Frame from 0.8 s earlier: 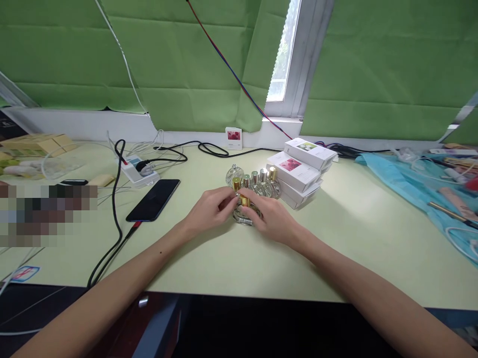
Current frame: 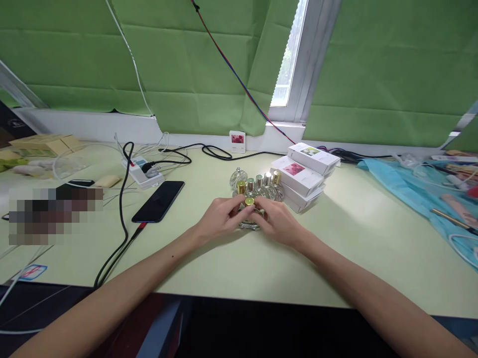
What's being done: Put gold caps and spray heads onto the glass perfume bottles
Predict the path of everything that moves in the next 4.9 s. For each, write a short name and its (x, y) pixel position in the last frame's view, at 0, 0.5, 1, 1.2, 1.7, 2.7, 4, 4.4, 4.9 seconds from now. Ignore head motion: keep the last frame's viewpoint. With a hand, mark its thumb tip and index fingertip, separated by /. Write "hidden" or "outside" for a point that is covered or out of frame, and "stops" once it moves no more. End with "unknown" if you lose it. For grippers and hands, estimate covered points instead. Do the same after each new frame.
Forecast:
round glass perfume bottle with gold cap: (249, 214) (250, 215) (251, 214) (249, 216) (261, 215) (267, 209) stops
round glass perfume bottle with gold cap: (241, 193) (241, 193) (241, 193) (241, 193) (241, 193) (241, 193) (235, 199) (231, 198) (226, 193)
left hand: (251, 208)/(241, 215) (251, 207)/(243, 217) (251, 207)/(248, 217) (241, 200)/(241, 213) (238, 199)/(235, 215) (240, 199)/(235, 210) (247, 208)/(237, 195) (243, 204)/(231, 194) (237, 200)/(226, 191)
right hand: (250, 212)/(255, 216) (248, 212)/(261, 217) (248, 214)/(256, 214) (244, 219)/(247, 199) (259, 215)/(254, 201) (261, 203)/(261, 191) (260, 207)/(259, 194) stops

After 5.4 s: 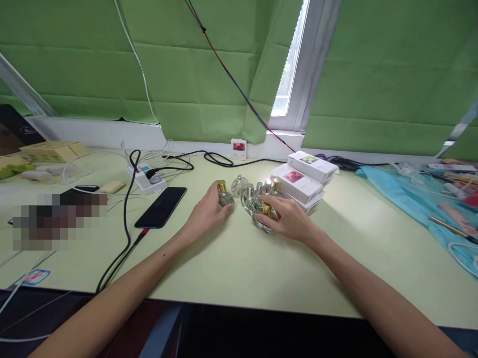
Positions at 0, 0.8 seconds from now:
round glass perfume bottle with gold cap: (263, 219) (251, 217)
left hand: (231, 204)/(226, 187) (249, 210)/(244, 200)
right hand: (258, 215)/(256, 203) (250, 224)/(250, 203)

